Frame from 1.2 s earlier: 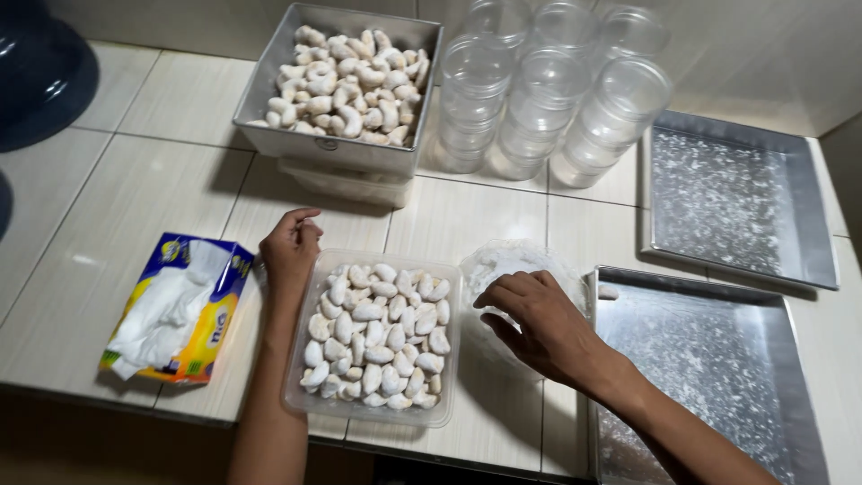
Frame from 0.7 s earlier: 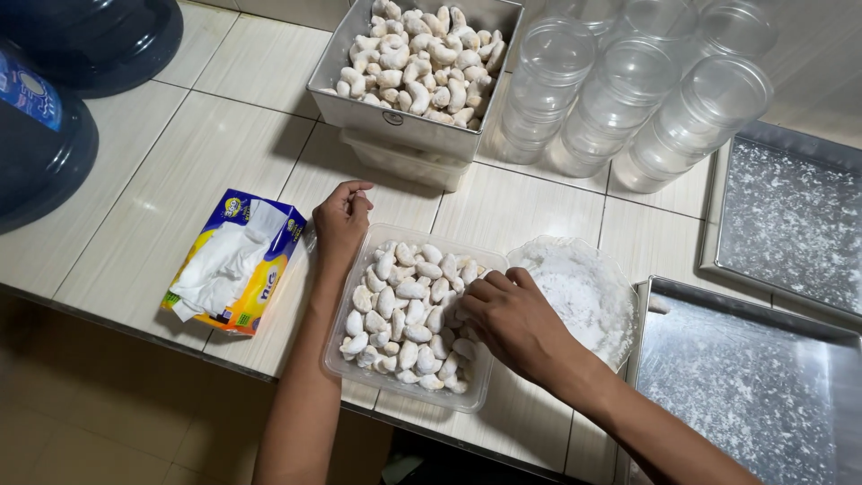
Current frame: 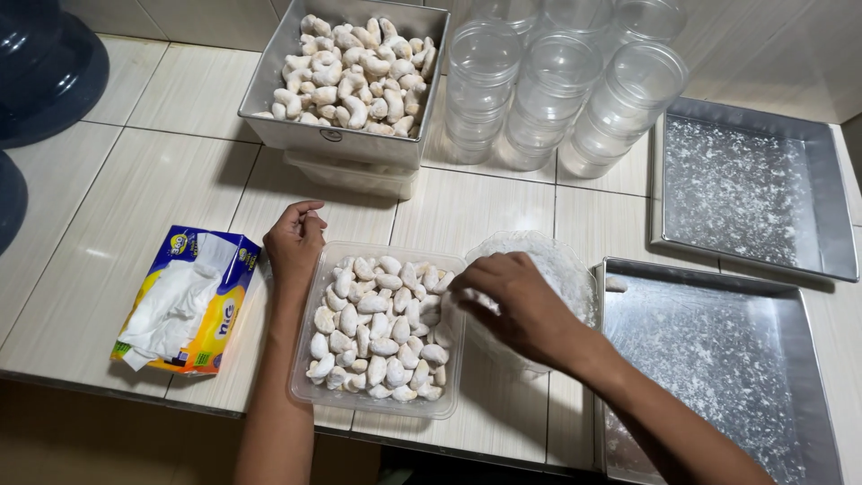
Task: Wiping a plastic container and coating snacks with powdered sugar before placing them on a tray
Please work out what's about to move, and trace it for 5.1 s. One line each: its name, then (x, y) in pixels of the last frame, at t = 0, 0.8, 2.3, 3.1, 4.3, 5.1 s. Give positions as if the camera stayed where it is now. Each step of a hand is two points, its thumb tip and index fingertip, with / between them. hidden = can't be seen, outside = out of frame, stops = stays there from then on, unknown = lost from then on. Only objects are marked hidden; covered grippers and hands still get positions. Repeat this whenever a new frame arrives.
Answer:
right hand: (460, 308)/(460, 301) (552, 334)/(547, 330) (552, 333)/(551, 328) (555, 338)/(554, 334) (558, 349)/(556, 345) (553, 346)/(549, 345)

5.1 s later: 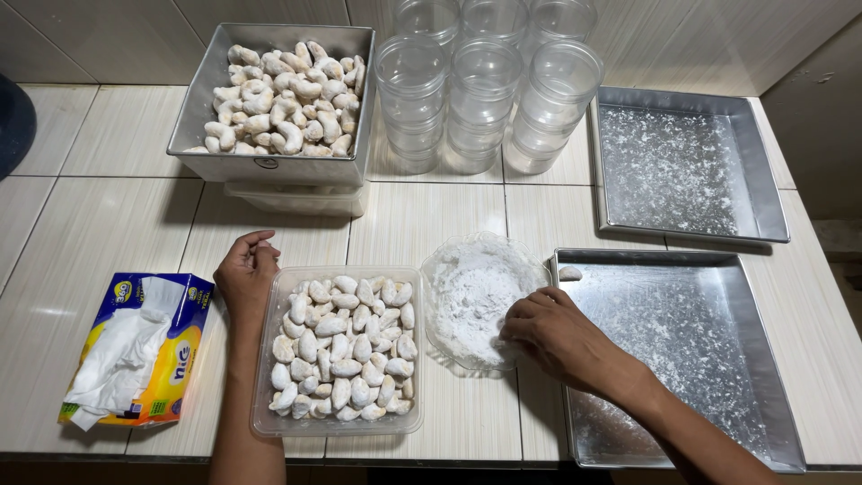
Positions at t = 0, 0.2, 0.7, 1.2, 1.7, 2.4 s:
small white crescent cookie: hidden hidden (517, 312) (532, 309) (611, 279) (607, 289)
right hand: (512, 344)/(509, 343) (514, 343)/(512, 340) (522, 319)/(510, 303) (534, 321)/(530, 300) (609, 286)/(612, 269) (628, 297)/(606, 277)

